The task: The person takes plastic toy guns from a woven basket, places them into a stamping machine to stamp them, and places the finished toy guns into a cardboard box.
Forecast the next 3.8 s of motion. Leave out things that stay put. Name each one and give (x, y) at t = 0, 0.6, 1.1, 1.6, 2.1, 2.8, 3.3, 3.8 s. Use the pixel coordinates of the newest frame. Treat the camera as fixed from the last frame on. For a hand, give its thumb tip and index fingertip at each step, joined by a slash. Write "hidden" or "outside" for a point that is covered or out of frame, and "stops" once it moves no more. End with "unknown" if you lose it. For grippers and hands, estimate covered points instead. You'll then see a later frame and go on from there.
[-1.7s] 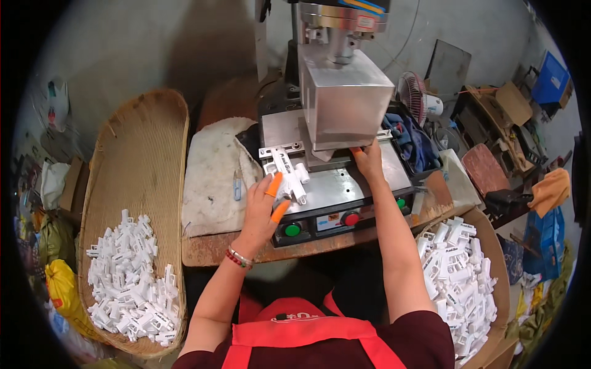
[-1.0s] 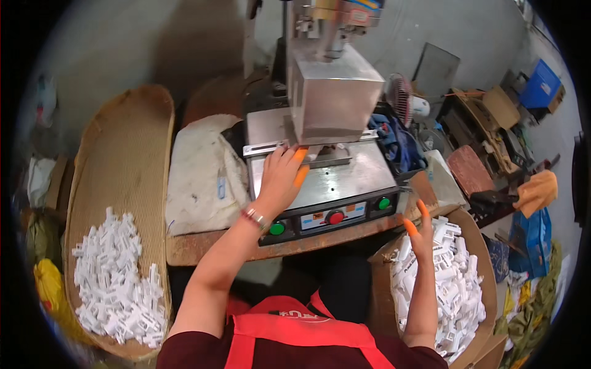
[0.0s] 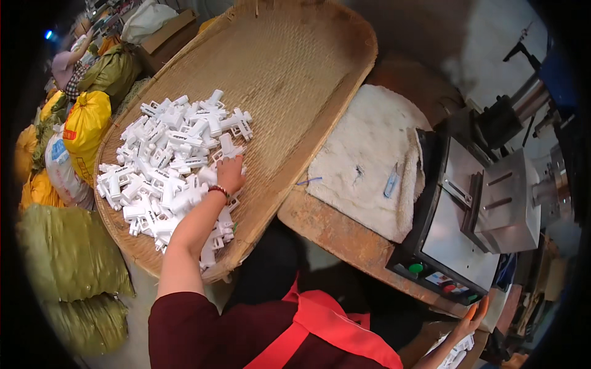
white plastic toy gun: hidden (475, 226) (487, 344) hidden hidden hidden hidden hidden
white plastic toy gun: (228, 150) (474, 251) (486, 256) (499, 244) hidden hidden (502, 253) hidden
white plastic toy gun: hidden hidden hidden hidden hidden (408, 174) (448, 221) (481, 223)
left hand: (243, 171)/(239, 153) (456, 209)/(463, 176) (441, 237)/(459, 220) (478, 224)/(481, 212) (410, 249)/(425, 232) (390, 189)/(404, 177) (429, 242)/(449, 208) (483, 227)/(485, 214)
right hand: (477, 307)/(488, 300) (487, 236)/(492, 232) (482, 354)/(485, 355) (471, 314)/(485, 311) (473, 296)/(482, 291) (488, 276)/(498, 266) (501, 243)/(507, 241) (466, 343)/(475, 339)

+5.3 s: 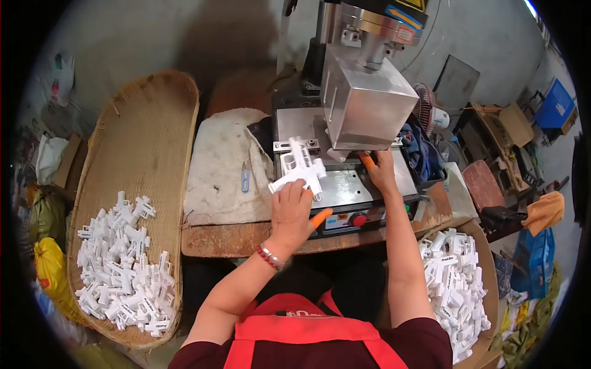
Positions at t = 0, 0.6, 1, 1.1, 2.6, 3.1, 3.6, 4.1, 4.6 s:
white plastic toy gun: (344, 154) (472, 264) hidden hidden hidden hidden hidden hidden hidden
white plastic toy gun: (301, 170) (349, 148) (339, 146) (339, 146) (354, 154) hidden hidden hidden hidden
white plastic toy gun: hidden hidden hidden hidden (319, 169) (350, 150) (336, 144) (339, 149) (342, 155)
white plastic toy gun: (143, 208) (143, 208) (143, 208) (143, 208) (143, 208) (143, 208) (143, 208) (145, 213) (251, 154)
left hand: (317, 204)/(303, 184) (341, 157)/(342, 149) (308, 225)/(315, 193) (311, 222)/(317, 192) (304, 186)/(298, 170) (349, 157)/(349, 146) (312, 226)/(319, 192) (156, 224)/(146, 221) (243, 186)/(234, 159)
right hand: (368, 152)/(371, 141) (485, 262)/(499, 249) (406, 210)/(420, 195) (411, 208)/(423, 195) (364, 147)/(370, 135) (485, 267)/(491, 263) (415, 210)/(427, 197) (428, 210)/(436, 199) (378, 160)/(379, 150)

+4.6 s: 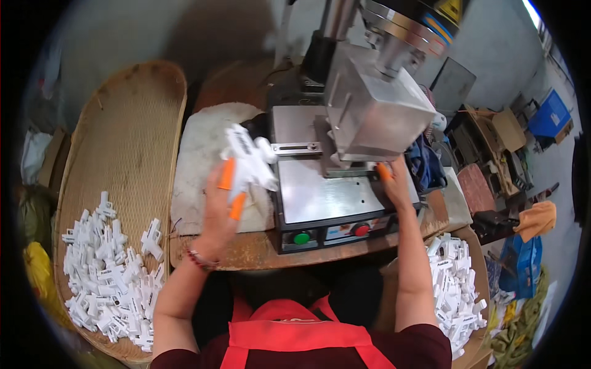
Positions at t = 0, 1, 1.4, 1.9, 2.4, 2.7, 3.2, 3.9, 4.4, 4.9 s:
white plastic toy gun: (249, 161) (347, 154) (353, 156) (360, 160) (368, 163) (484, 259) hidden hidden hidden hidden
white plastic toy gun: (151, 239) (151, 239) (151, 239) (138, 203) (312, 178) (350, 157) (351, 150) (354, 156) (356, 161) hidden
white plastic toy gun: hidden hidden hidden hidden hidden hidden hidden (144, 264) (303, 165) (352, 156)
left hand: (238, 195)/(228, 164) (312, 231)/(317, 197) (177, 214)/(172, 210) (141, 218)/(140, 210) (296, 201)/(299, 174) (340, 164)/(345, 151) (316, 232)/(319, 204) (145, 273)/(138, 260) (291, 191)/(287, 162) (356, 157)/(351, 148)
right hand: (381, 166)/(383, 155) (408, 218)/(421, 203) (418, 213)/(426, 204) (416, 197)/(421, 183) (393, 157)/(399, 147) (486, 261)/(493, 255) (413, 215)/(423, 202) (422, 211)/(433, 199) (373, 152)/(378, 143) (470, 265)/(481, 253)

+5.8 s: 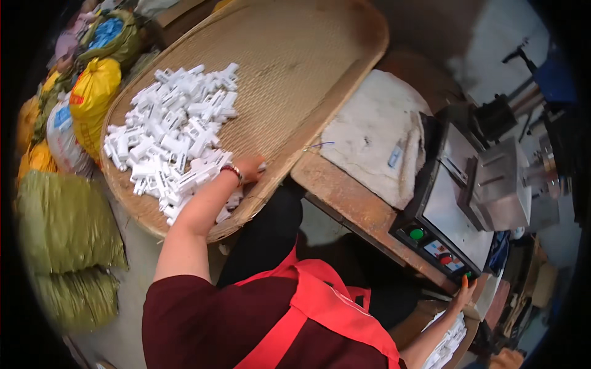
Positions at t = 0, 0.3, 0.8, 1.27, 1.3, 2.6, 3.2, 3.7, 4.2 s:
white plastic toy gun: hidden hidden (462, 199) (479, 336) (470, 351) hidden hidden hidden hidden
white plastic toy gun: (257, 169) (259, 132) (451, 198) (471, 178) (474, 180) hidden (464, 197) (465, 361) hidden
white plastic toy gun: hidden hidden hidden hidden hidden (258, 110) (449, 185) (480, 196) (481, 196)
left hand: (255, 173)/(257, 160) (259, 126)/(262, 109) (445, 181)/(451, 157) (459, 200)/(467, 192) (462, 202)/(468, 194) (257, 114)/(249, 96) (436, 170)/(434, 148) (466, 204)/(468, 193) (415, 235)/(436, 215)
right hand: (466, 275)/(473, 270) (477, 269)/(487, 264) (476, 205)/(482, 202) (483, 348)/(488, 347) (479, 352)/(485, 351) (473, 272)/(483, 268) (479, 208)/(487, 204) (473, 360)/(480, 357) (462, 274)/(470, 271)

